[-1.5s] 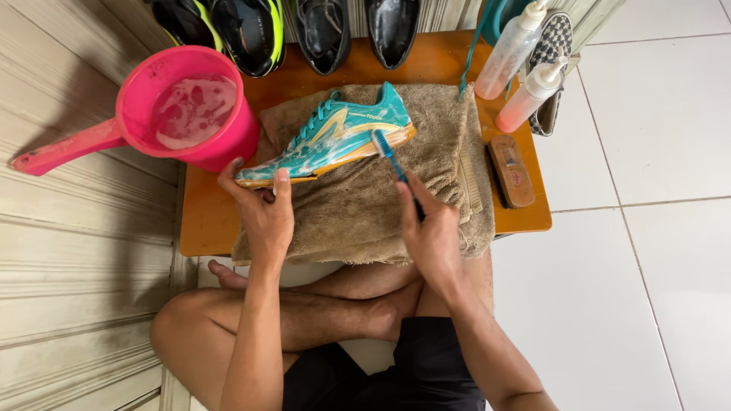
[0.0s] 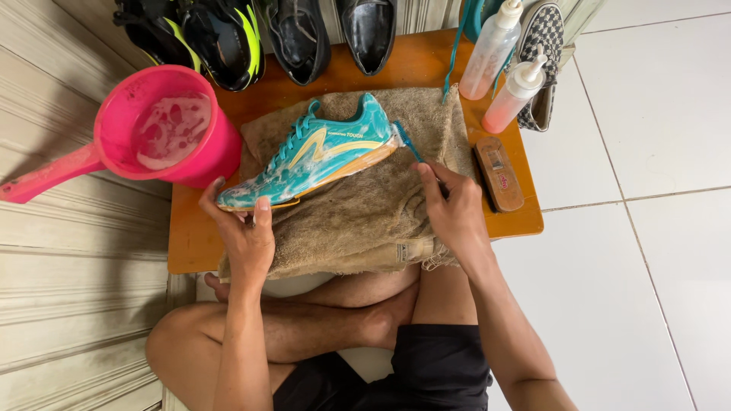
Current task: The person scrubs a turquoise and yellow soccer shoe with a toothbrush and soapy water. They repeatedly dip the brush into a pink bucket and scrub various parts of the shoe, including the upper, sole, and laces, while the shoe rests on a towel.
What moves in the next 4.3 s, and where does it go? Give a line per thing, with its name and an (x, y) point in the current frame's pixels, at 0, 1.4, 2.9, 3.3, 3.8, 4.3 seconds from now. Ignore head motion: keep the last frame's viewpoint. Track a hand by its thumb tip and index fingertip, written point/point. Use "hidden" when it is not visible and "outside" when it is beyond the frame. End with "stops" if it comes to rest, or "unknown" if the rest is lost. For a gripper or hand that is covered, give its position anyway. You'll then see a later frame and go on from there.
blue toothbrush: (416, 153) (407, 142) (396, 153) (380, 168) (347, 178) (331, 179)
left hand: (262, 199)/(218, 182) (263, 197)/(218, 179) (264, 192)/(218, 176) (261, 191)/(219, 175) (266, 193)/(220, 174) (287, 201)/(229, 168)
right hand: (423, 172)/(413, 170) (416, 157)/(412, 147) (404, 169)/(400, 154) (386, 188)/(381, 174) (357, 196)/(350, 181) (340, 192)/(331, 177)

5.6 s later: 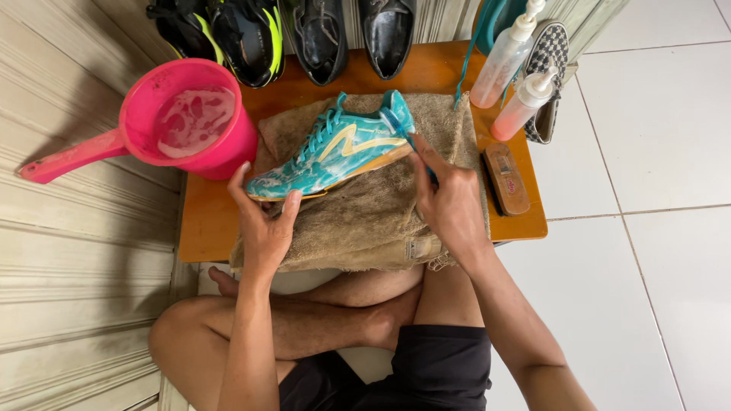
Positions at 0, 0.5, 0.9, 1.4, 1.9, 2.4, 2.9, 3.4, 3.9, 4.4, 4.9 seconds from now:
blue toothbrush: (410, 139) (425, 121) (437, 153) (415, 164) (408, 155) (387, 165) (394, 162) (424, 114) (432, 152) (429, 148) (394, 164)
left hand: (303, 192)/(248, 163) (300, 196)/(248, 166) (292, 192)/(245, 168) (291, 183)/(255, 169) (292, 180)/(257, 169) (292, 182)/(258, 170) (292, 183)/(255, 171) (289, 185)/(254, 172) (288, 183)/(255, 171) (285, 190)/(256, 171) (286, 189)/(253, 168)
right hand: (416, 158)/(409, 146) (433, 140)/(427, 124) (449, 167)/(440, 154) (419, 187)/(417, 164) (415, 181)/(414, 155) (390, 190)/(385, 162) (403, 185)/(398, 163) (428, 133)/(421, 115) (437, 168)/(431, 151) (433, 164)/(430, 142) (406, 181)/(390, 183)

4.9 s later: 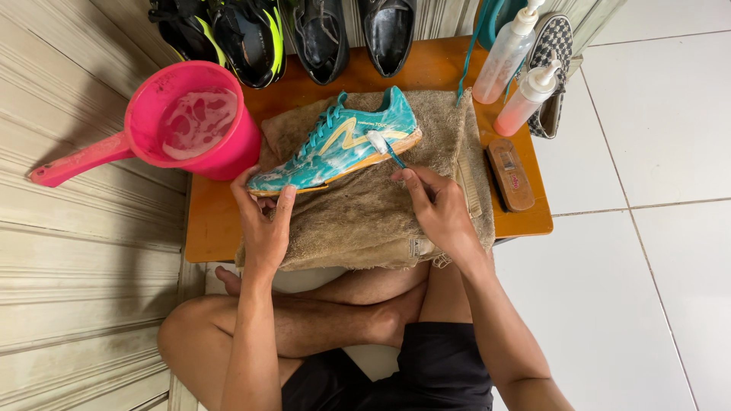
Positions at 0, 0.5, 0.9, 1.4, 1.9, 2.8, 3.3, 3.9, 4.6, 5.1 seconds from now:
turquoise and yellow soccer shoe: (338, 144) (338, 143) (337, 143) (337, 144) (336, 142) (335, 138) (336, 139) (340, 152) (340, 166) (340, 162)
blue toothbrush: (396, 160) (441, 141) (419, 152) (407, 157) (416, 156) (393, 167) (371, 176) (370, 183) (384, 195) (346, 218)
left hand: (289, 187)/(255, 168) (288, 187)/(254, 168) (288, 187)/(254, 168) (288, 186)/(254, 167) (288, 185)/(253, 165) (281, 184)/(255, 169) (276, 184)/(255, 169) (290, 195)/(253, 167) (318, 229)/(268, 168) (320, 225)/(270, 171)
right hand: (409, 177)/(393, 180) (456, 159)/(438, 162) (432, 168)/(422, 166) (420, 174)/(403, 184) (429, 171)/(408, 187) (404, 184)/(394, 189) (383, 194)/(375, 202) (368, 184)/(367, 188) (390, 208)/(388, 200) (350, 227)/(347, 219)

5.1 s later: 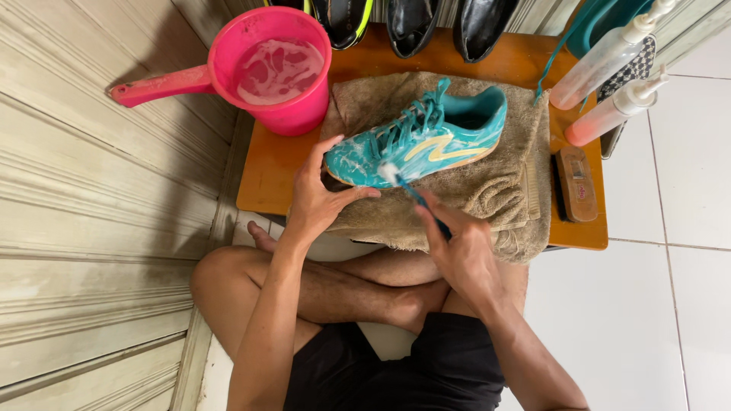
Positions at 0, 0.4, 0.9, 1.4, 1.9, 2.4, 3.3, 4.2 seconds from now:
blue toothbrush: (415, 196) (403, 189) (385, 174) (363, 160) (355, 179) (385, 161) (446, 175) (502, 137)
left hand: (382, 199)/(343, 136) (377, 200)/(342, 139) (379, 201)/(342, 139) (376, 199)/(341, 139) (376, 200)/(342, 140) (376, 199)/(340, 138) (370, 180)/(339, 138) (364, 167)/(336, 134)
right hand: (418, 206)/(414, 198) (402, 200)/(401, 189) (391, 186)/(391, 177) (370, 167)/(371, 165) (361, 178)/(363, 180) (394, 169)/(395, 163) (445, 187)/(442, 190) (504, 151)/(500, 136)

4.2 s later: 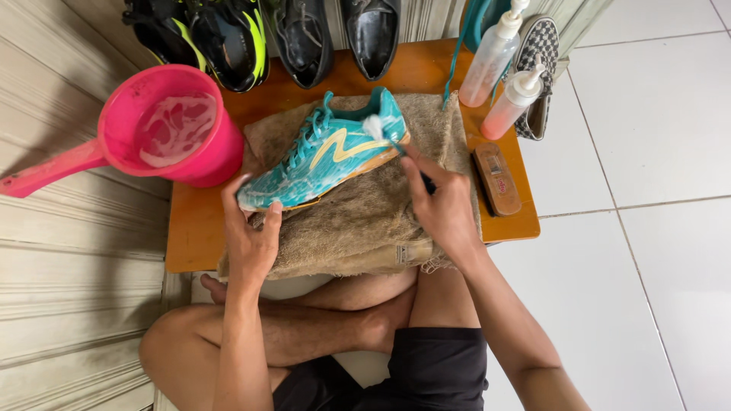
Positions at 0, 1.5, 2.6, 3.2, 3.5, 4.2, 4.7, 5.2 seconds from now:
blue toothbrush: (400, 150) (422, 153) (399, 172) (399, 148) (411, 147) (401, 172) (413, 118) (426, 152)
right hand: (404, 162)/(399, 148) (425, 165)/(425, 149) (408, 188)/(402, 179) (399, 160)/(392, 157) (416, 156)/(408, 146) (408, 187)/(402, 176) (413, 131)/(409, 116) (435, 166)/(426, 154)

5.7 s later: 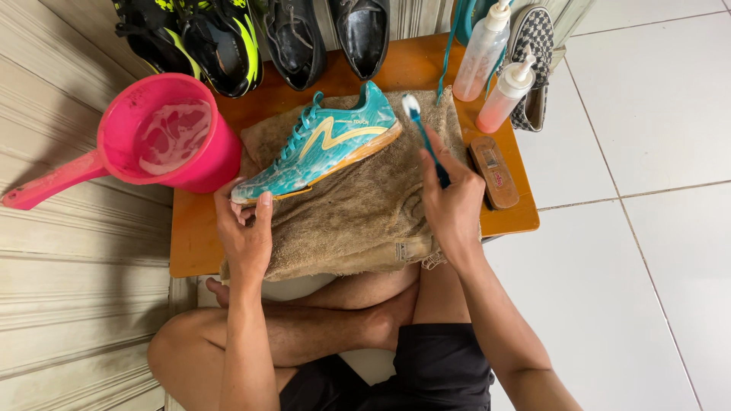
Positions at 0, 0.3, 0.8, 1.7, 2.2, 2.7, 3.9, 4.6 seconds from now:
blue toothbrush: (426, 137) (409, 162) (426, 146) (382, 144) (403, 141) (408, 128) (418, 144) (367, 160)
right hand: (424, 154)/(421, 133) (413, 179)/(407, 160) (435, 157)/(431, 143) (389, 155)/(382, 151) (404, 153)/(399, 141) (413, 142)/(403, 131) (424, 160)/(419, 146) (376, 173)/(368, 166)

